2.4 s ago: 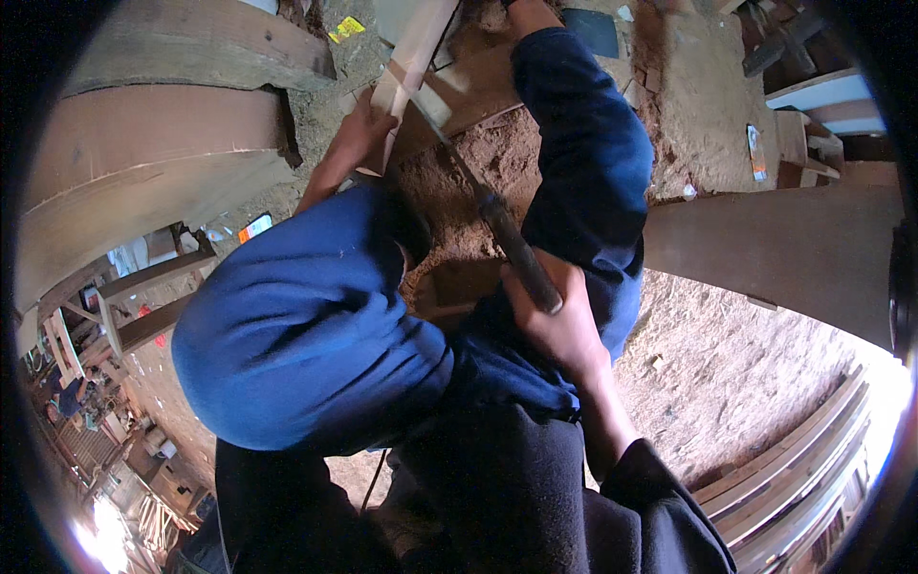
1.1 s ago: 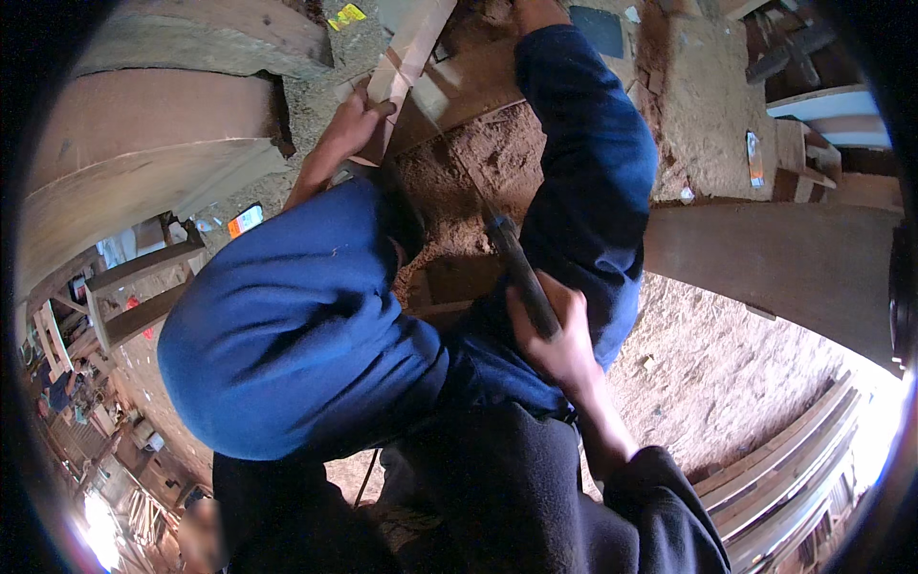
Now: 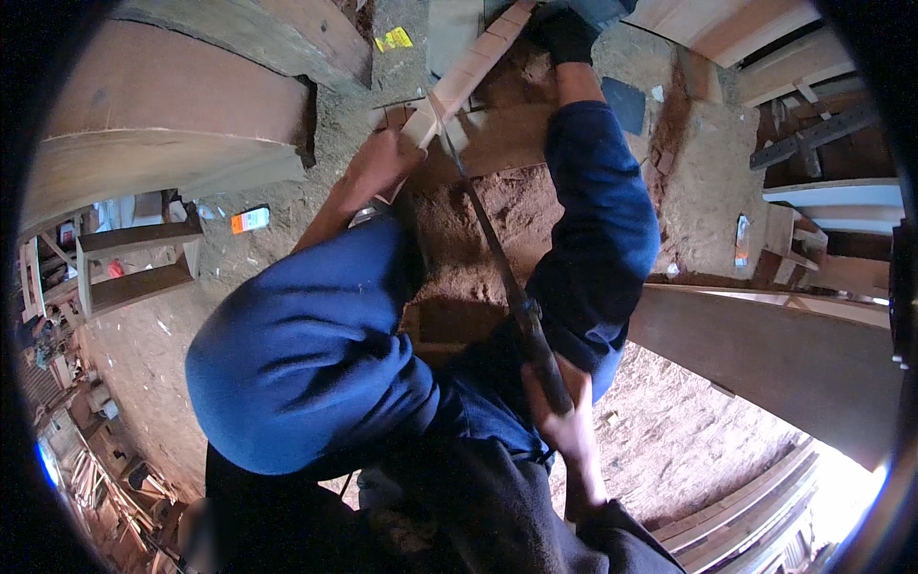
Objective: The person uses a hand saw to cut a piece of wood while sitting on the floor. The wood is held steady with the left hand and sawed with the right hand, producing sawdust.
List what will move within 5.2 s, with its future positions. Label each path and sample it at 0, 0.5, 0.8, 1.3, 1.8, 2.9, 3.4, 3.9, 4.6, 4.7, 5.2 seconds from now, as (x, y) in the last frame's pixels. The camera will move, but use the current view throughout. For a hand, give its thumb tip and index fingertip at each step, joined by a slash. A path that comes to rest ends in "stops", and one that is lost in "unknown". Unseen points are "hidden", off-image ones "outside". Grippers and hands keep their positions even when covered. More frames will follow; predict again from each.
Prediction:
hand saw with dark handle: (514, 290) (511, 289) (488, 261) (494, 259) (498, 294) (495, 292) (490, 254) (495, 268) (502, 281) (494, 257) (497, 271)
left hand: (422, 151)/(408, 109) (413, 153)/(399, 141) (410, 154)/(398, 143) (419, 150)/(411, 125) (418, 150)/(413, 118) (416, 151)/(415, 125) (420, 150)/(418, 125) (422, 148)/(419, 121) (420, 150)/(416, 124) (419, 147)/(414, 121) (414, 149)/(411, 140)
right hand: (527, 373)/(528, 374) (525, 377)/(525, 377) (499, 346)/(501, 353) (503, 344)/(505, 348) (503, 380)/(505, 376) (506, 372)/(506, 372) (500, 335)/(504, 344) (503, 341)/(506, 349) (508, 359)/(510, 366) (507, 335)/(507, 341) (506, 353)/(510, 359)

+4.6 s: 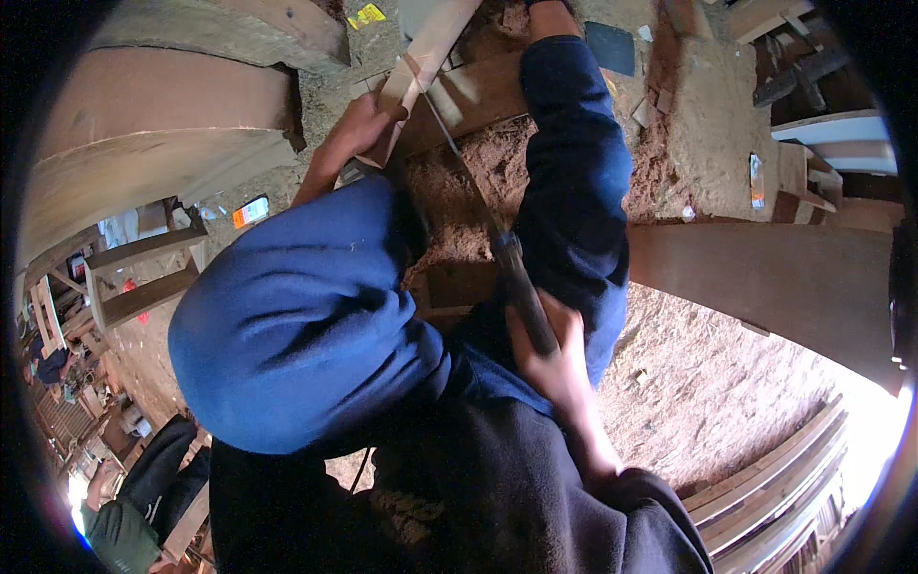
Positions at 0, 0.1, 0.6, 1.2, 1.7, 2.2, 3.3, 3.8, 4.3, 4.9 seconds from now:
hand saw with dark handle: (496, 227) (485, 202) (490, 217) (506, 249) (505, 241) (486, 207) (509, 257) (510, 258) (494, 218) (496, 251)
left hand: (401, 114)/(394, 91) (399, 111)/(392, 88) (394, 114)/(392, 107) (399, 113)/(393, 93) (399, 110)/(394, 105) (398, 112)/(390, 111) (398, 107)/(395, 105) (398, 117)/(393, 104) (401, 114)/(397, 100) (398, 113)/(393, 111)
right hand: (514, 310)/(517, 317) (509, 284)/(510, 291) (511, 303)/(516, 310) (527, 350)/(528, 345) (522, 322)/(523, 329) (507, 287)/(513, 294) (531, 346)/(530, 335) (533, 351)/(533, 354) (512, 301)/(515, 308) (512, 328)/(515, 340)

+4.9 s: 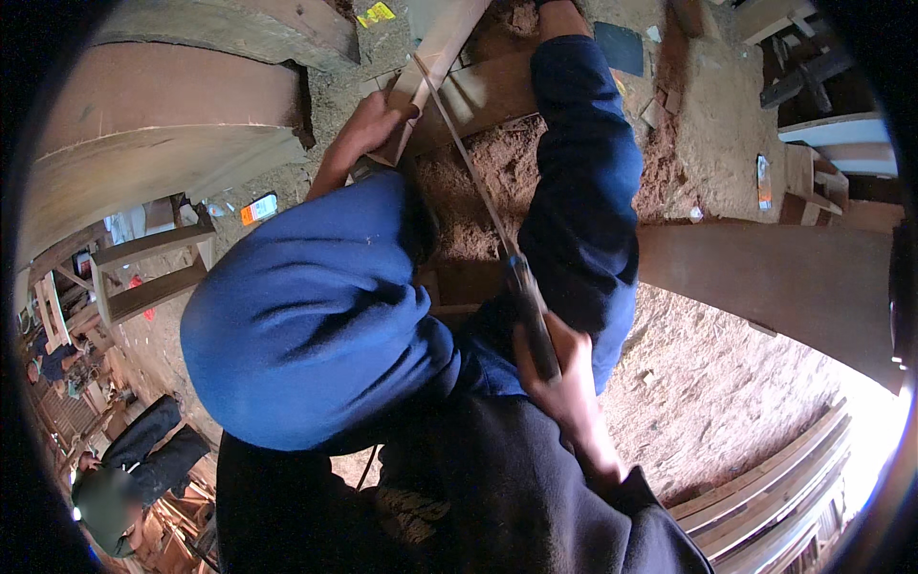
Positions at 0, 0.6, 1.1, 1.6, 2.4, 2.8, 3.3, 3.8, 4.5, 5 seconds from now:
hand saw with dark handle: (508, 250) (509, 252) (494, 219) (495, 210) (494, 205) (488, 189) (502, 219) (508, 245) (539, 226) (551, 222)
left hand: (410, 110)/(405, 108) (407, 109)/(400, 100) (404, 112)/(404, 110) (410, 108)/(409, 103) (415, 112)/(405, 93) (411, 113)/(399, 83) (417, 116)/(408, 89) (421, 115)/(408, 90) (422, 117)/(407, 99) (407, 112)/(399, 91)
right hand: (523, 327)/(526, 339) (523, 336)/(528, 340) (508, 311)/(516, 296) (513, 290)/(521, 294) (508, 283)/(516, 294) (509, 276)/(517, 288) (517, 302)/(522, 310) (524, 331)/(531, 344) (561, 321)/(568, 328) (568, 313)/(576, 323)

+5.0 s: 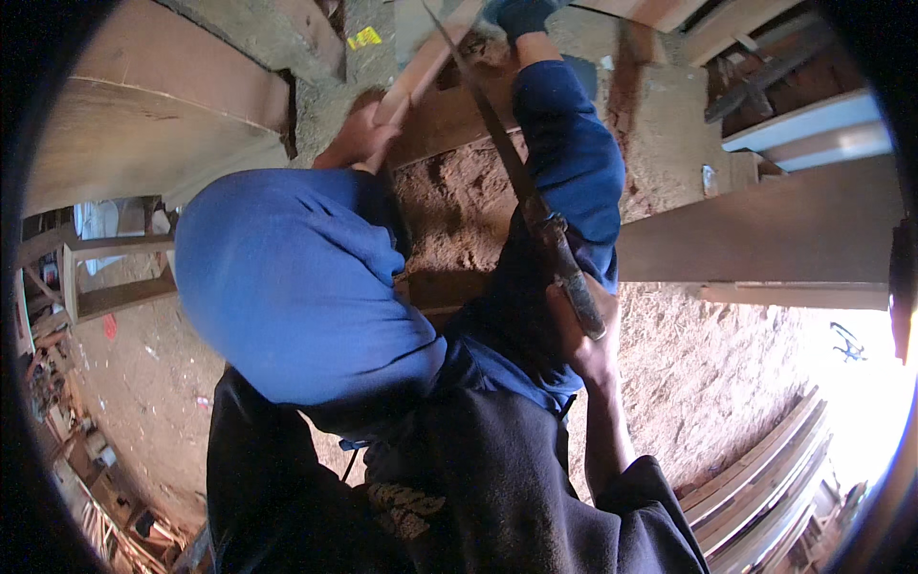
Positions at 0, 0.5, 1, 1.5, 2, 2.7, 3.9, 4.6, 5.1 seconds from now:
hand saw with dark handle: (534, 208) (513, 268) (503, 237) (486, 227) (487, 219) (491, 232) (467, 220) (471, 216) (483, 214)
curved wood piece with saw cuts: (420, 69) (444, 75) (451, 85) (451, 121) (460, 113) (478, 135) (452, 123) stops
left hand: (395, 128)/(389, 109) (355, 138)/(356, 117) (343, 114)/(361, 85) (372, 108)/(375, 80) (374, 77)/(388, 47) (359, 81)/(378, 60) (376, 103)/(378, 66) (394, 118)/(378, 79) (388, 111)/(376, 75)
right hand: (553, 287)/(560, 299) (525, 365)/(529, 371) (512, 337)/(518, 336) (494, 307)/(505, 314) (495, 299)/(507, 310) (499, 318)/(512, 328) (480, 290)/(488, 299) (482, 292)/(490, 301) (488, 291)/(496, 300)

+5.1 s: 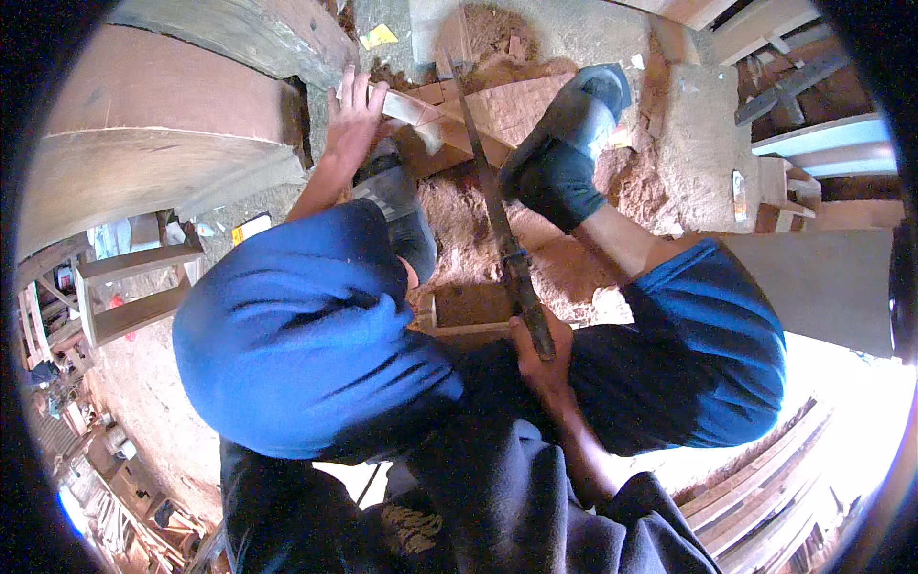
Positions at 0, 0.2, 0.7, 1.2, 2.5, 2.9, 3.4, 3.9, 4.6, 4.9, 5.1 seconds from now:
hand saw with dark handle: (505, 238) (499, 234) (489, 237) (467, 233) (488, 217) (482, 225) (471, 226) (461, 227) (466, 231) (474, 230) (472, 224)
curved wood piece with saw cuts: (466, 138) (476, 141) (459, 118) (427, 107) (456, 107) (465, 111) (466, 115) (451, 105) stops
left hand: (398, 120)/(383, 82) (391, 118)/(380, 82) (345, 109)/(333, 84) (330, 107)/(325, 88) (399, 90)/(338, 93) (394, 95)/(375, 104) (418, 108)/(409, 105) (326, 145)/(324, 137) (330, 199)/(334, 162) (338, 196)/(341, 151) (332, 200)/(329, 153)
right hand: (511, 320)/(519, 327) (511, 324)/(520, 326) (503, 324)/(510, 322) (492, 321)/(498, 294) (505, 301)/(513, 300) (498, 310)/(504, 295) (493, 310)/(495, 296) (480, 303)/(486, 298) (479, 306)/(483, 292) (493, 298)/(496, 293) (488, 297)/(492, 297)

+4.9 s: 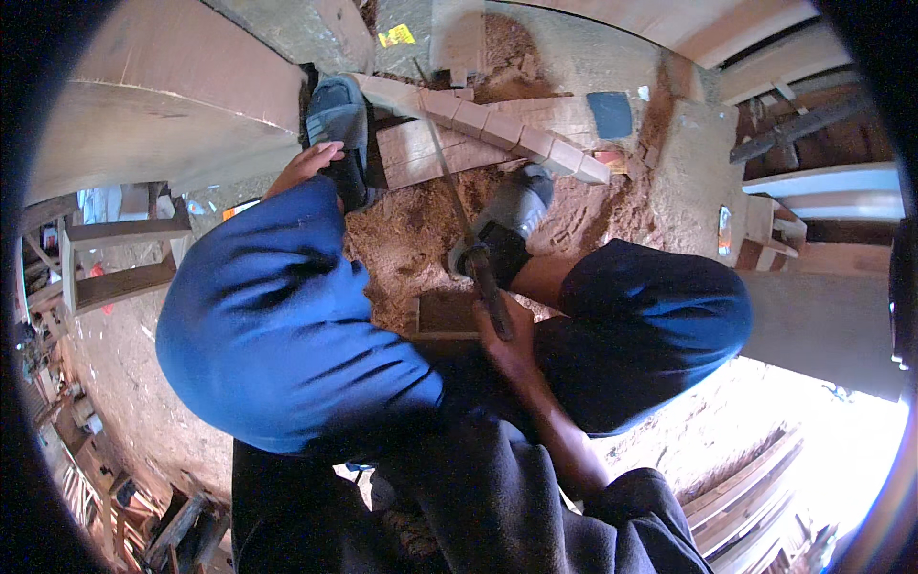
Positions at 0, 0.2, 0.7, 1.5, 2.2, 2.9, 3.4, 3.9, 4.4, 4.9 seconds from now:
hand saw with dark handle: (469, 238) (469, 232) (456, 232) (446, 194) (442, 202) (440, 153) (439, 177) (442, 198) (433, 194) (442, 156)
left hand: (337, 189)/(345, 145) (329, 193)/(333, 145) (331, 175)/(338, 147) (334, 171)/(338, 150) (364, 118)/(362, 111) (356, 135)/(361, 120) (352, 135)/(356, 122) (353, 138)/(358, 123) (354, 135)/(356, 120) (363, 128)/(363, 119)
right hand: (481, 306)/(484, 302) (477, 305)/(481, 305) (464, 308)/(470, 305) (441, 250)/(448, 256) (440, 242)/(446, 249) (441, 227)/(448, 236) (442, 231)/(449, 242) (439, 235)/(448, 246) (437, 233)/(444, 242) (435, 210)/(440, 211)

